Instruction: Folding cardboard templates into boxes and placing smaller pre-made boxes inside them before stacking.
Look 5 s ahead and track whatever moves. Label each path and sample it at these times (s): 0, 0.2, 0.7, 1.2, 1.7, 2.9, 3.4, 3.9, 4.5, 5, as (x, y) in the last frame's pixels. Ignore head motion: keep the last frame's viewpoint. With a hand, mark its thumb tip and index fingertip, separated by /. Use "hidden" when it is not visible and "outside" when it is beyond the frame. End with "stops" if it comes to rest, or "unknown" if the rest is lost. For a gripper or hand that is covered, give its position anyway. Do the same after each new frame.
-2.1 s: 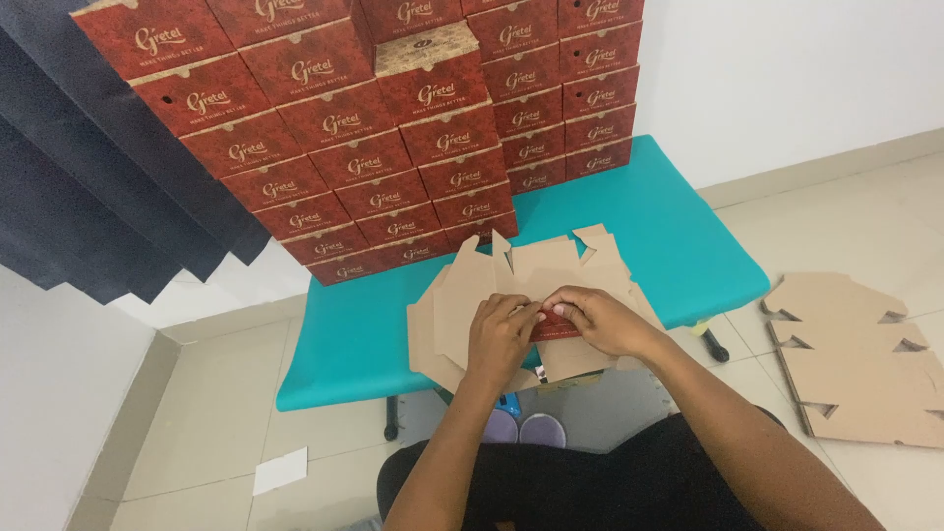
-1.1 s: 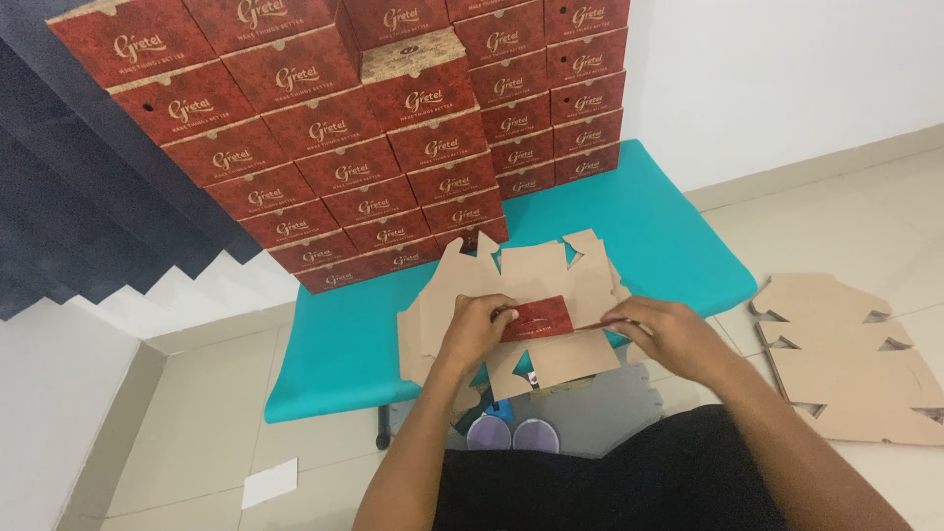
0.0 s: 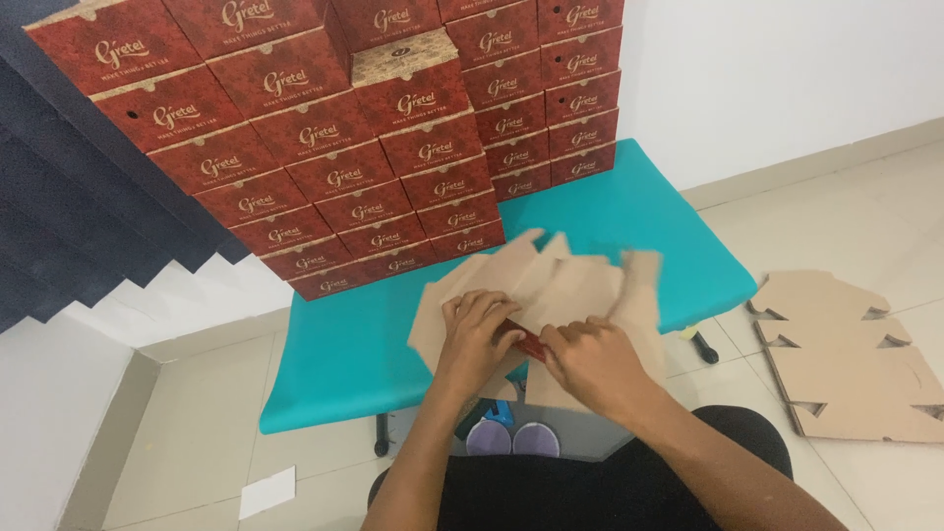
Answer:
red Gretel cardboard box (folded from template): (558, 310) (574, 310) (569, 230) (596, 267) (553, 300) (514, 299) stops
red Gretel cardboard box (folded from template): (450, 307) (527, 358) (530, 340) (486, 322) (427, 315) stops
left hand: (519, 334)/(520, 310) (506, 330)/(503, 310) (554, 421)/(531, 343) (583, 381)/(526, 332) (536, 371)/(512, 339) (481, 334)/(476, 318) (498, 335)/(495, 318) (498, 340)/(496, 334) (508, 336)/(516, 329) (516, 343)/(523, 336)
right hand: (553, 345)/(551, 340) (538, 341)/(532, 336) (590, 246)/(589, 228) (556, 309)/(552, 294) (588, 345)/(570, 308) (526, 320)/(520, 330) (524, 319)/(517, 328) (605, 345)/(565, 343) (551, 315)/(546, 314) (551, 335)/(531, 326)

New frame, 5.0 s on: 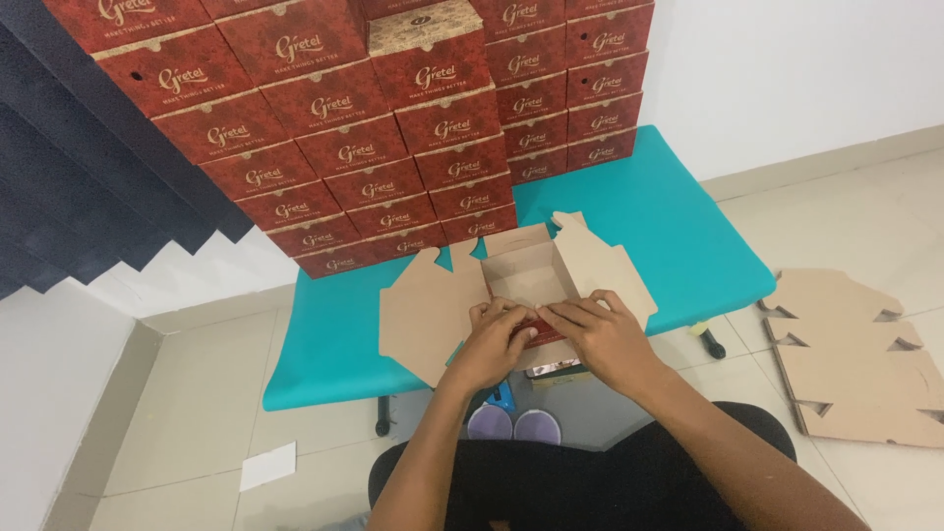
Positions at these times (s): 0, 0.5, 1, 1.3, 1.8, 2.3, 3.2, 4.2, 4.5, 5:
red Gretel cardboard box (folded from template): (531, 286) (532, 285) (536, 298) (542, 288) (545, 297) (549, 304) (545, 297) outside (414, 20) (414, 20)
red Gretel cardboard box (folded from template): (448, 304) (448, 304) (448, 304) (448, 304) (448, 304) (448, 304) (448, 304) (448, 304) (448, 304) (501, 312)
left hand: (528, 332)/(534, 326) (557, 342)/(545, 334) (472, 219)/(456, 217) (492, 215)/(474, 202) (501, 283)/(487, 272) (511, 329)/(488, 298) (509, 333)/(492, 299) (379, 16)/(334, 15) (393, 183)/(373, 183) (408, 335)/(373, 307)
right hand: (565, 326)/(544, 315) (583, 300)/(574, 310) (627, 228)/(630, 212) (629, 230)/(625, 203) (598, 276)/(604, 253) (608, 305)/(611, 287) (593, 326)/(592, 288) outside (531, 140)/(535, 119) (595, 280)/(594, 251)

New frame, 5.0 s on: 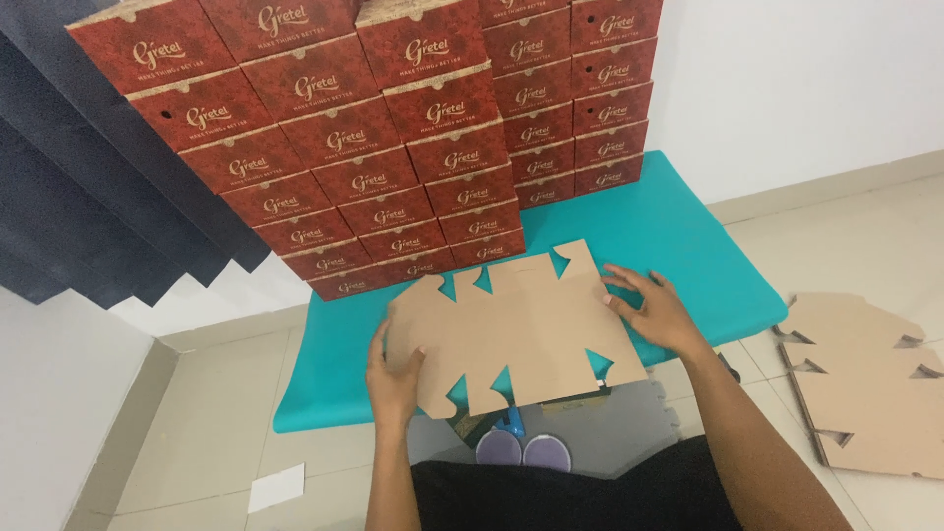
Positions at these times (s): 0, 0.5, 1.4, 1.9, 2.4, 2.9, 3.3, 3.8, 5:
red Gretel cardboard box (folded from template): (513, 327) (508, 326) (505, 325) (503, 319) (506, 319) (507, 323) (517, 316) (529, 311) (595, 317)
left hand: (422, 349)/(389, 321) (513, 437)/(503, 376) (534, 341)/(546, 340) (532, 340)/(545, 339) (536, 345)/(547, 346) (493, 455)/(494, 362) (517, 361)/(516, 359) (515, 338)/(511, 340) (532, 386)/(527, 372)
right hand: (609, 296)/(607, 267) (629, 396)/(600, 350) (593, 328)/(585, 321) (585, 327)/(567, 322) (579, 334)/(562, 333) (566, 341)/(563, 334) (579, 337)/(568, 333) (573, 333)/(567, 333) (512, 302)/(527, 284)

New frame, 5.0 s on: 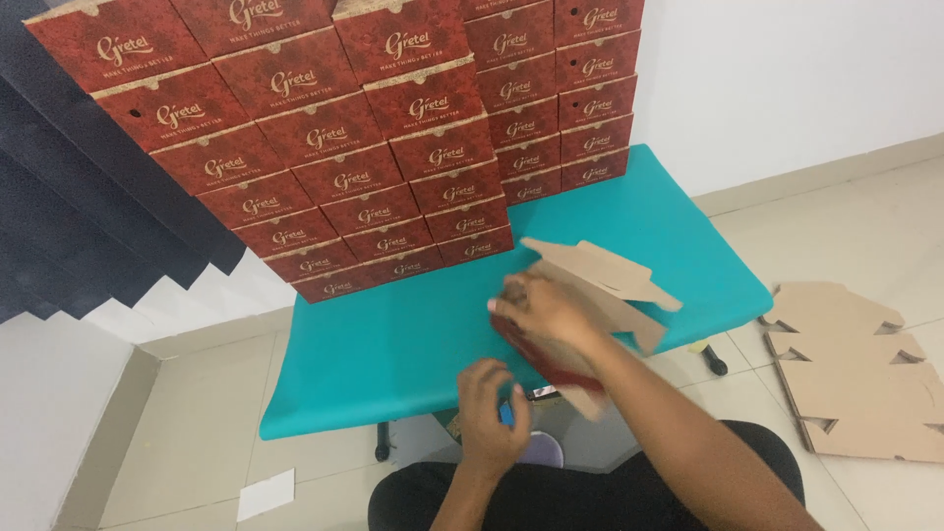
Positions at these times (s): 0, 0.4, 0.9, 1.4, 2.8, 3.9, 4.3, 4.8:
red Gretel cardboard box (folded from template): (578, 317) (547, 316) (532, 308) (532, 302) (528, 301) (537, 312) (545, 312) (540, 321)
left hand: (518, 389)/(513, 374) (494, 369)/(501, 368) (488, 362)/(487, 365) (505, 344)/(502, 331) (519, 342)/(516, 344) (477, 246)/(463, 252) (466, 264)/(466, 258) (491, 325)/(484, 316)
right hand: (496, 304)/(510, 285) (573, 394)/(538, 344) (555, 335)/(548, 335) (543, 332)/(537, 338) (542, 335)/(528, 327) (633, 287)/(668, 229) (607, 250)/(597, 239) (587, 294)/(577, 269)

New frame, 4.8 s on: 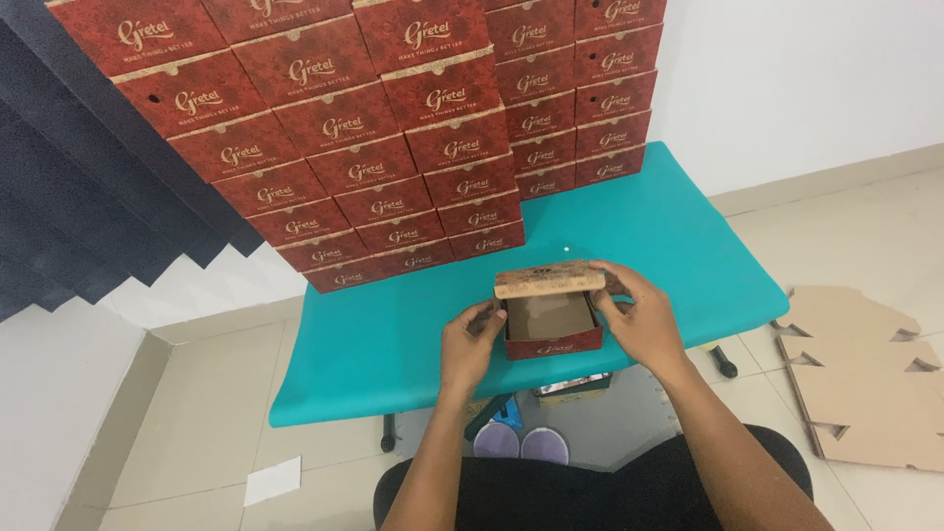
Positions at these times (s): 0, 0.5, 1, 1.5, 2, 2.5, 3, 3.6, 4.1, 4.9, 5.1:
red Gretel cardboard box (folded from template): (550, 313) (548, 310) (547, 303) (547, 290) outside outside outside outside hidden hidden hidden
stack of flat brown cardboard templates: (864, 376) (864, 376) (864, 376) (864, 376) (864, 376) (864, 376) (864, 376) (864, 376) (864, 376) (908, 297) (918, 301)
left hand: (502, 315)/(495, 306) (512, 326)/(481, 283) (509, 325)/(516, 307) (523, 330)/(493, 287) outside outside (405, 64)/(309, 14) (574, 321)/(544, 297) (678, 328)/(673, 291) (759, 383)/(715, 380) (766, 386)/(737, 390)
right hand: (601, 287)/(592, 261) (606, 321)/(601, 277) (591, 315)/(581, 302) (591, 316)/(591, 276) outside outside (511, 4)/outside (591, 310)/(590, 290) (713, 321)/(724, 292) (839, 378)/(836, 403) (842, 378)/(840, 405)

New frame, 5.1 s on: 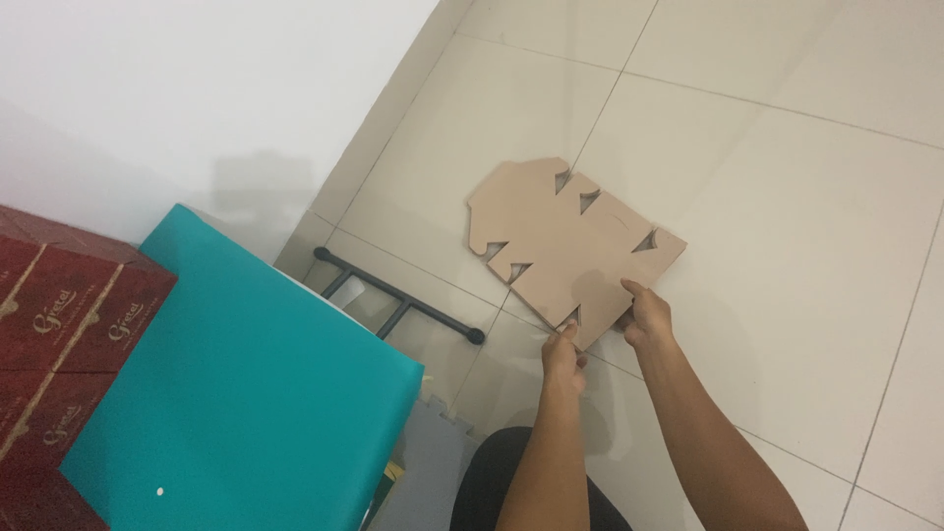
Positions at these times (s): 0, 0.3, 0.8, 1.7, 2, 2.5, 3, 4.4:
stack of flat brown cardboard templates: (575, 248) (577, 249) (603, 258) hidden hidden hidden hidden hidden
left hand: (571, 323)/(559, 331) (571, 327)/(564, 331) (597, 319)/(587, 321) outside/(192, 485) outside outside outside outside
right hand: (618, 277)/(640, 288) (620, 286)/(646, 294) (656, 286)/(667, 284) (653, 280)/(641, 266) (379, 396)/(412, 332) (336, 443)/(376, 393) (283, 464)/(279, 404) (257, 499)/(242, 433)

